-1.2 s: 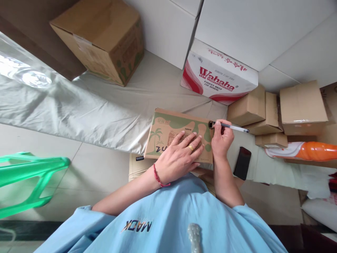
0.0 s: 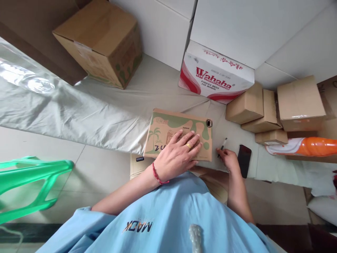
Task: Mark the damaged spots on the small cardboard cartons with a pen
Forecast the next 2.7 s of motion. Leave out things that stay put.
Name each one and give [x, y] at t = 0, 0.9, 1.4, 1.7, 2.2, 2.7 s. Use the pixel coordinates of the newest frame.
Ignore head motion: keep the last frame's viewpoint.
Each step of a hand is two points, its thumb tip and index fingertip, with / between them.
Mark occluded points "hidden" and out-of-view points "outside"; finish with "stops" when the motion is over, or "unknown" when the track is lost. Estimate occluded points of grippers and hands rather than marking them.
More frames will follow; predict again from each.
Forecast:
black smartphone: [244, 161] [242, 161] [242, 164] [232, 149] [224, 143] [237, 143]
right hand: [216, 146]/[221, 156] [232, 163]/[245, 166] [235, 165]/[241, 165] [220, 155]/[231, 147] [201, 149]/[223, 139] [223, 146]/[240, 142]

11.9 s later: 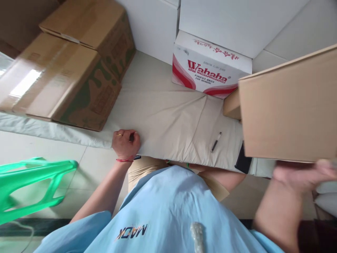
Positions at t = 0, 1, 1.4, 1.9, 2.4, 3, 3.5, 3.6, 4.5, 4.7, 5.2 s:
small plain carton with torn corner: [292, 109] [214, 152] [196, 152] [190, 164] [200, 131] [215, 131] [194, 132] [193, 132] [184, 129] [192, 136] [192, 133]
left hand: [135, 133]/[135, 134] [185, 157]/[186, 134] [162, 130]/[172, 131] unknown
right hand: [309, 155]/[297, 129] [255, 166]/[241, 149] [234, 166]/[236, 150] [216, 182]/[225, 156] [218, 156]/[223, 138] [226, 158]/[223, 157] [208, 156]/[206, 154] [210, 156]/[207, 154] [215, 169]/[205, 165] [217, 158]/[211, 156] [214, 144]/[216, 146]

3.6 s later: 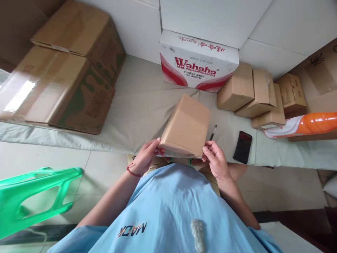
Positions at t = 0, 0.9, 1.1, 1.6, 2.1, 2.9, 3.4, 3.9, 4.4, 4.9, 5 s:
black and clear pen: [213, 134] [213, 134] [213, 134] [213, 136] [232, 140] [235, 133] [238, 140] [231, 136] stops
small plain carton with torn corner: [186, 126] [172, 121] [182, 128] [179, 124] stops
left hand: [163, 138]/[163, 149] [163, 142]/[160, 145] [165, 140]/[164, 142] [200, 154]/[202, 153] [200, 148]/[204, 150] [200, 148]/[203, 143] [197, 149]/[197, 150] [195, 149]/[194, 151] stops
right hand: [203, 147]/[202, 146] [208, 159]/[200, 157] [211, 149]/[207, 149] [211, 138]/[213, 140] [233, 135]/[236, 143] [223, 128]/[218, 131] [222, 134]/[225, 130] [214, 130]/[214, 132] [215, 128]/[216, 130] [213, 130]/[213, 131] [214, 130]/[214, 132]

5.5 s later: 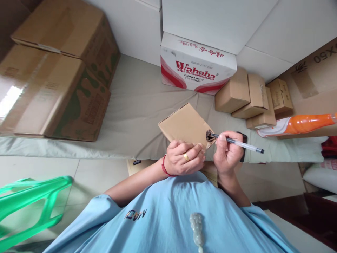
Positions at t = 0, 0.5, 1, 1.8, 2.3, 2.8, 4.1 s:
small plain carton with torn corner: [186, 129] [186, 129] [186, 129] [186, 129] [187, 130] [186, 130] [174, 132]
left hand: [202, 154]/[202, 157] [203, 155]/[202, 157] [202, 154]/[202, 155] [202, 154]/[202, 156] [202, 155]/[202, 157] [202, 156]/[203, 158] [183, 162]/[186, 161]
right hand: [222, 136]/[221, 138] [219, 137]/[219, 139] [222, 137]/[221, 139] [221, 137]/[219, 139] [220, 137]/[218, 140] [222, 138]/[220, 142] [230, 134]/[228, 132]

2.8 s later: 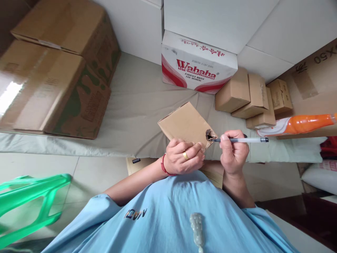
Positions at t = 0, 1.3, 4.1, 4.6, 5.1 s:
black and clear pen: [240, 140] [238, 138] [213, 138] stops
black smartphone: [245, 136] [245, 136] [206, 145] [202, 146] [228, 150]
small plain carton with torn corner: [186, 128] [174, 130] [176, 122] [184, 113] [191, 105]
left hand: [202, 154]/[203, 156] [183, 160]/[186, 159] [174, 135]/[144, 116] unknown
right hand: [222, 136]/[220, 140] [230, 133]/[228, 132] [199, 157]/[200, 141] [194, 160]/[200, 140] [211, 164]/[226, 143]

